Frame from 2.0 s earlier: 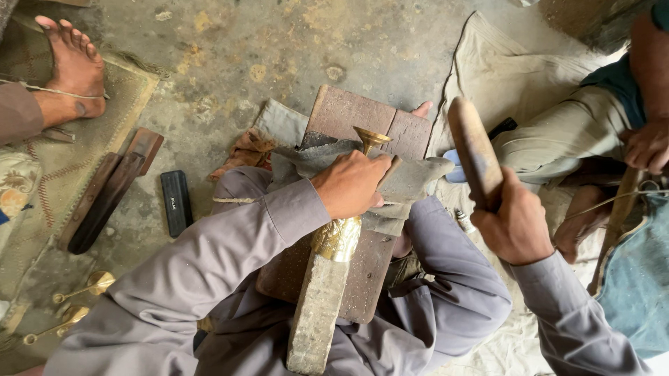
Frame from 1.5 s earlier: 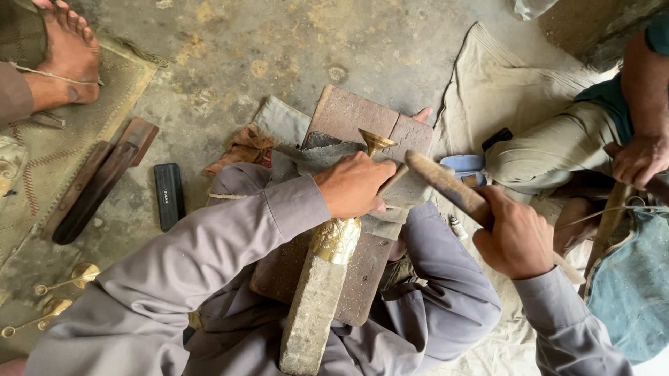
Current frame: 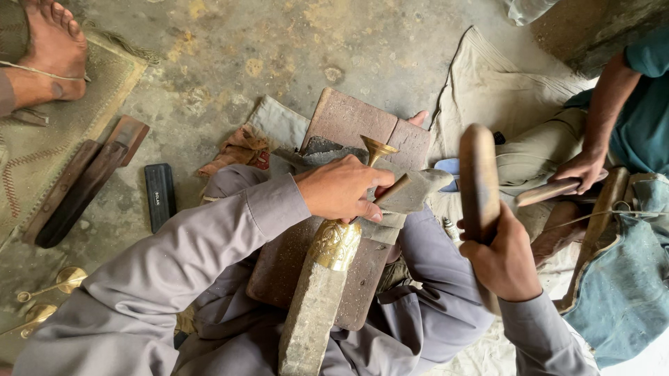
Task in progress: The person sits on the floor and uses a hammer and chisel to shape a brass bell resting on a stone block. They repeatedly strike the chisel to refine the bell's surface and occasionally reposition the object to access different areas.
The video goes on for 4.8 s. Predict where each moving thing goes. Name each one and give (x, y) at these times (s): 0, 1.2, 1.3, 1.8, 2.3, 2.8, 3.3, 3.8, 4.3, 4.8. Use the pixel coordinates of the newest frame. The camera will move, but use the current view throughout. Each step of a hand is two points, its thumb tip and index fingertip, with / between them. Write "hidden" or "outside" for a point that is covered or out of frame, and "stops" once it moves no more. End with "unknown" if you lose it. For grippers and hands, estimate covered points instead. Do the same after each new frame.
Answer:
engraved brass goblet: (339, 236) (339, 236) (339, 236) (339, 236) (339, 236) (339, 236) (376, 238) (387, 228) (407, 301) (391, 328)
wooden mallet stick: (481, 209) (485, 207) (479, 227) (481, 199) (509, 305) (407, 324) (388, 340) (366, 358) outside outside
small chisel: (390, 191) (387, 187) (388, 190) (386, 186) (293, 176) (277, 252) (305, 318) outside (300, 350) (272, 325)
rectangular stone block: (311, 316) (311, 316) (311, 316) (311, 316) (311, 316) (311, 316) (311, 316) (343, 325) (303, 336) (319, 317)
left hand: (381, 218)/(377, 200) (378, 217)/(378, 197) (377, 219)/(380, 197) (378, 215)/(375, 190) (305, 198)/(304, 177) (290, 277)/(284, 259) outside/(324, 346) outside/(352, 350) outside/(269, 318) outside/(283, 305)
right hand: (465, 241)/(472, 200) (469, 239)/(479, 200) (484, 247)/(478, 211) (471, 240)/(484, 204) (469, 310)/(484, 307) (391, 346)/(423, 334) (358, 260)/(388, 233) (392, 241)/(382, 219) (433, 319)/(403, 285) (415, 349)/(385, 312)

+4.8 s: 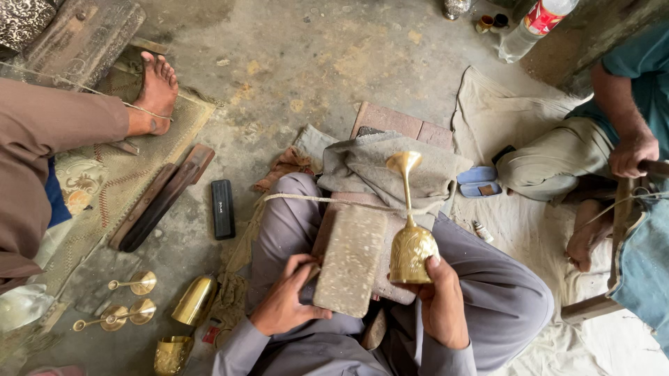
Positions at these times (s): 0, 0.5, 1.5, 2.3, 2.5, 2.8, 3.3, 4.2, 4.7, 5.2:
engraved brass goblet: (412, 240) (402, 274) (382, 259) (334, 245) (329, 248) (334, 251) (409, 262) stops
wooden mallet stick: (374, 332) (374, 332) (374, 332) (374, 332) hidden hidden hidden (398, 322) (484, 285) (486, 217)
small chisel: (310, 275) (333, 234) (373, 161) (352, 182) (338, 188) (326, 213) (358, 198) (422, 167) (446, 196) (431, 185)
rectangular stone block: (351, 259) (376, 264) stops
light grey rag: (387, 170) (387, 170) (416, 149) stops
left hand: (332, 319)/(319, 262) (366, 173)/(369, 149) (387, 165)/(372, 147) (354, 189)/(349, 181) (337, 195)/(335, 189) (327, 224)/(332, 222) (406, 243)/(391, 240) (425, 185)/(425, 165) (430, 204)/(450, 190) (428, 199)/(433, 181)
right hand: (435, 259)/(407, 245) (417, 294)/(404, 273) (394, 275)/(397, 251) (425, 284)/(422, 271) (409, 282)/(421, 277) (323, 294)/(357, 246) (419, 280)/(416, 244) (402, 309)/(401, 311) (465, 294)/(495, 282) (489, 243)/(507, 218)

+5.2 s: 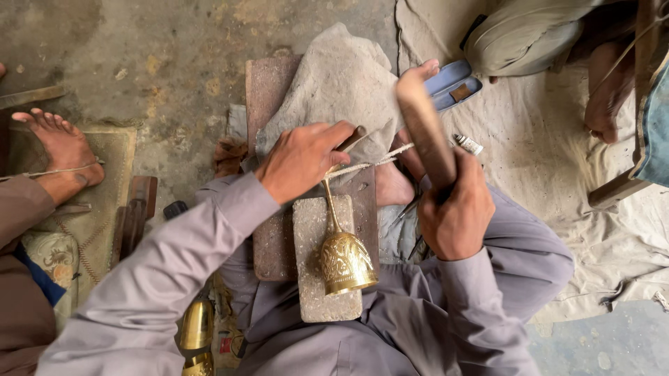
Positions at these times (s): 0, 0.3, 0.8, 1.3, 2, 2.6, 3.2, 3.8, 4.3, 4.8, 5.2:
engraved brass goblet: (344, 251) (344, 251) (344, 251) (344, 251) (344, 251) (344, 251) (346, 248) (318, 264) stops
wooden mallet stick: (433, 151) (434, 180) (443, 194) (432, 202) (422, 172) (412, 189) (405, 267) (397, 285) (461, 235) (408, 175) (431, 186)
small chisel: (350, 140) (345, 145) (368, 152) (321, 124) (338, 143) (307, 141) (278, 125) (261, 147) (317, 146) (320, 156) (355, 152)
left hand: (352, 158)/(351, 133) (348, 160)/(346, 132) (353, 167)/(370, 147) (340, 143)/(325, 127) (337, 153)/(339, 131) (317, 152)/(306, 146) (282, 135)/(276, 140) (275, 162)/(261, 158) (332, 163)/(315, 143) (332, 162)/(319, 142) (348, 170)/(353, 146)
right hand: (440, 187)/(451, 150) (446, 193)/(454, 152) (426, 222)/(444, 195) (436, 233)/(449, 203) (445, 177)/(446, 138) (415, 181)/(404, 156) (367, 282)/(375, 272) (364, 324)/(368, 298) (423, 258)/(446, 236) (432, 178)/(413, 123) (448, 212)/(453, 162)

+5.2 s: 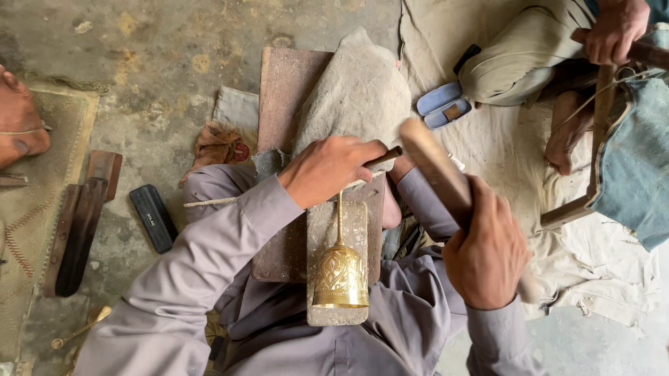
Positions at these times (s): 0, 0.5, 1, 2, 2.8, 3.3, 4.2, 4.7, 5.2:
wooden mallet stick: (460, 198) (453, 237) (461, 216) (456, 184) (432, 219) (461, 229) (444, 182) (442, 204) (399, 272)
small chisel: (384, 157) (390, 163) (389, 168) (338, 152) (387, 181) (370, 153) (338, 153) (336, 145) (341, 150)
left hand: (374, 173)/(383, 150) (380, 183)/(395, 153) (376, 174)/(409, 154) (353, 166)/(341, 146) (371, 171)/(396, 175) (372, 175)/(371, 155) (350, 172)/(338, 154) (344, 160)/(331, 143) (336, 168)/(334, 160)
right hand: (469, 223)/(482, 178) (437, 266)/(464, 234) (448, 253)/(474, 215) (457, 174)/(440, 127) (437, 244)/(464, 214) (455, 252)/(487, 216) (460, 186)/(440, 137) (465, 228)/(460, 181) (360, 297)/(374, 254)

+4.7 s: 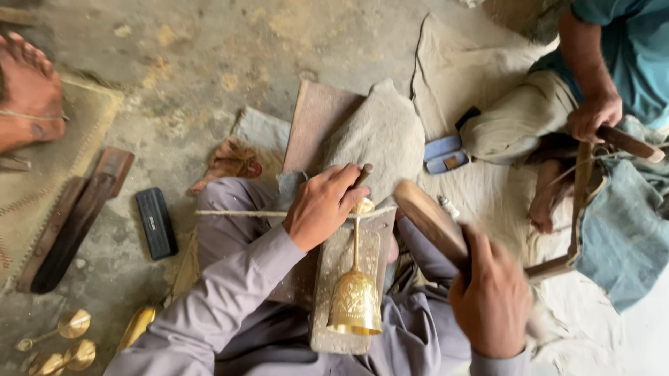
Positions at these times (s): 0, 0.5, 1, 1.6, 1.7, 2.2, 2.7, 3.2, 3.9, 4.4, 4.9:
wooden mallet stick: (455, 242) (408, 304) stops
small chisel: (362, 176) (363, 182) (359, 183) (351, 183) (350, 183) (350, 182) (350, 185) (348, 185) (347, 170) (354, 184) (356, 186)
dark cloth with red stripes: hidden hidden hidden hidden hidden (435, 345) outside outside outside (443, 368) hidden
left hand: (367, 192)/(357, 175) (357, 198)/(355, 190) (356, 200)/(353, 192) (352, 198)/(347, 191) (351, 199)/(346, 192) (352, 199)/(350, 190) (351, 200)/(349, 191) (353, 200)/(349, 190) (350, 194)/(344, 184) (355, 201)/(351, 191) (356, 202)/(351, 193)
right hand: (471, 268)/(470, 224) (365, 325)/(382, 283) (393, 191)/(384, 169) (408, 122)/(376, 104) (412, 120)/(377, 103) (426, 116)/(381, 100) (426, 117)/(382, 102) (432, 121)/(389, 102) (419, 119)/(379, 102) (419, 119)/(383, 100) (412, 118)/(379, 101)

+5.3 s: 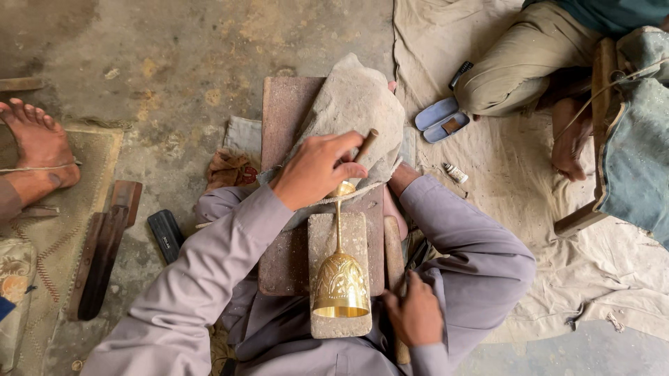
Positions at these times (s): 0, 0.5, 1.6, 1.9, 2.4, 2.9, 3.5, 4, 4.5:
wooden mallet stick: (396, 282) (439, 287) (465, 214) (458, 207) (433, 246) (459, 252) (458, 200) (462, 202) (464, 248)
small chisel: (365, 147) (405, 198) (359, 170) (366, 171) (396, 201) (393, 179) (364, 168) (367, 167) (398, 196)
left hand: (368, 174)/(361, 151) (384, 203)/(398, 193) (368, 184)/(362, 157) (369, 189)/(365, 167) (385, 196)/(394, 197) (380, 196)/(400, 168) (369, 183)/(363, 164) (370, 182)/(367, 162) (381, 194)/(388, 194)
right hand: (388, 291)/(418, 268) (411, 299)/(427, 285) (449, 263)/(475, 217) (465, 218)/(480, 185) (431, 287)/(446, 253) (442, 291)/(475, 258) (474, 209)/(470, 172) (494, 219)/(487, 173) (426, 273)/(456, 247)

